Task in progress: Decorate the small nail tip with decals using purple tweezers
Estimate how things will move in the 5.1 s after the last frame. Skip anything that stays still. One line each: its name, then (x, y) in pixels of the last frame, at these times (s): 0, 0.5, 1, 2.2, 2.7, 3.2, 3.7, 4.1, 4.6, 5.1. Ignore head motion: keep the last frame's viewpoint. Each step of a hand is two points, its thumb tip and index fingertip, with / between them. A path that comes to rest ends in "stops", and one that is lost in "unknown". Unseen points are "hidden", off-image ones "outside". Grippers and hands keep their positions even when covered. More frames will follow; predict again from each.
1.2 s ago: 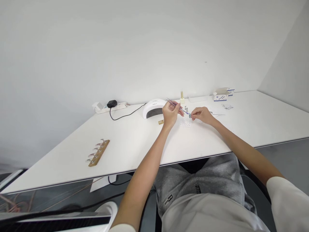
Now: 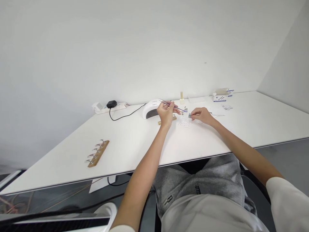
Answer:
purple tweezers: (176, 107) (174, 108) (174, 109) (174, 109) (174, 109) (174, 112) (174, 117) (170, 107) (175, 111) (171, 108)
small blue nail tip on stand: (190, 116) (191, 115) (189, 118) (186, 134) stops
left hand: (176, 100)/(172, 104) (174, 101)/(170, 104) (174, 102)/(171, 106) (174, 102)/(170, 105) (174, 103)/(170, 105) (176, 106)/(173, 107) (175, 110)/(173, 111) (171, 103)/(169, 100) (177, 112)/(177, 108) (173, 109)/(174, 107)
right hand: (190, 117)/(191, 117) (191, 117)/(191, 115) (189, 121)/(188, 118) (186, 139)/(184, 136) (188, 136)/(183, 132) (194, 110)/(192, 110) (196, 107)/(193, 108) (210, 102)/(208, 103) (214, 112)/(221, 108) (215, 114)/(221, 108)

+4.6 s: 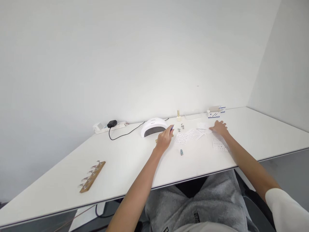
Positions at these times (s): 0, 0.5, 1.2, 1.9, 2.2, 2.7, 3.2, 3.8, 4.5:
white nail decal sheet: (212, 127) (212, 127) (212, 127) (214, 124) (211, 118) (208, 117) (199, 116) (183, 124) (180, 125)
left hand: (174, 129)/(174, 126) (169, 127)/(171, 125) (170, 127)/(172, 127) (168, 126)/(170, 126) (168, 126)/(171, 126) (169, 127)/(171, 127) (170, 128)/(172, 128) (172, 128)/(174, 127) (175, 130)/(176, 130)
right hand: (209, 127)/(216, 123) (211, 129)/(216, 123) (211, 128)/(218, 123) (217, 125)/(221, 118) (215, 119)/(216, 118) (215, 118)/(213, 118) (204, 120)/(204, 118) (185, 127)/(185, 124) (183, 126)/(184, 127)

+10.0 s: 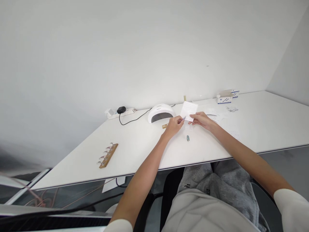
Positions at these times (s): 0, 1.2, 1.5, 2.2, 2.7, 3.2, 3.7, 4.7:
white nail decal sheet: (189, 111) (191, 110) (191, 109) (189, 111) (189, 111) (189, 111) (195, 113) (197, 118)
right hand: (190, 116)/(190, 117) (192, 115)/(193, 116) (192, 114)/(194, 115) (193, 114)/(195, 117) (193, 114)/(195, 117) (193, 114)/(196, 117) (199, 114)/(199, 112) (194, 142)/(189, 137)

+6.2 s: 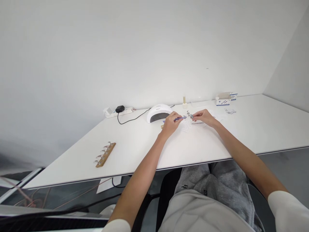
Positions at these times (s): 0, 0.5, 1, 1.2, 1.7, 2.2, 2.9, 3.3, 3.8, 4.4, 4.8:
purple tweezers: (179, 118) (180, 118) (181, 119) (181, 119) (181, 119) (179, 115) (172, 115) (176, 115) stops
small blue nail tip on stand: (192, 117) (191, 116) (191, 117) (191, 117) (190, 116) (191, 118) (188, 122) stops
left hand: (183, 117)/(182, 119) (183, 118)/(182, 119) (184, 118)/(183, 120) (184, 119)/(183, 120) (184, 119)/(183, 120) (180, 115)/(182, 117) (173, 108)/(172, 110) (174, 109)/(172, 110) (178, 112)/(173, 111) stops
right hand: (192, 119)/(192, 118) (191, 118)/(191, 118) (191, 119)/(191, 117) (191, 119)/(191, 118) (191, 118)/(191, 117) (190, 120)/(191, 118) (187, 125)/(188, 124) (187, 124)/(187, 123) stops

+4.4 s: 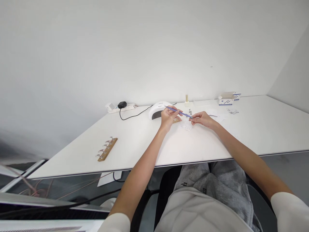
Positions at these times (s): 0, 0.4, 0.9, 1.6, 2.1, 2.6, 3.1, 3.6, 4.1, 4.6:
small blue nail tip on stand: (190, 119) (190, 119) (191, 118) (191, 117) (191, 116) (191, 116) (191, 115) (191, 116) (191, 116) (184, 129)
right hand: (190, 120)/(190, 120) (190, 121)/(190, 120) (190, 120)/(191, 120) (190, 120)/(191, 119) (190, 118)/(192, 117) (191, 118)/(191, 116) (192, 117)/(192, 116) (191, 119)/(191, 117) (192, 118)/(191, 116) (185, 133)/(184, 130)

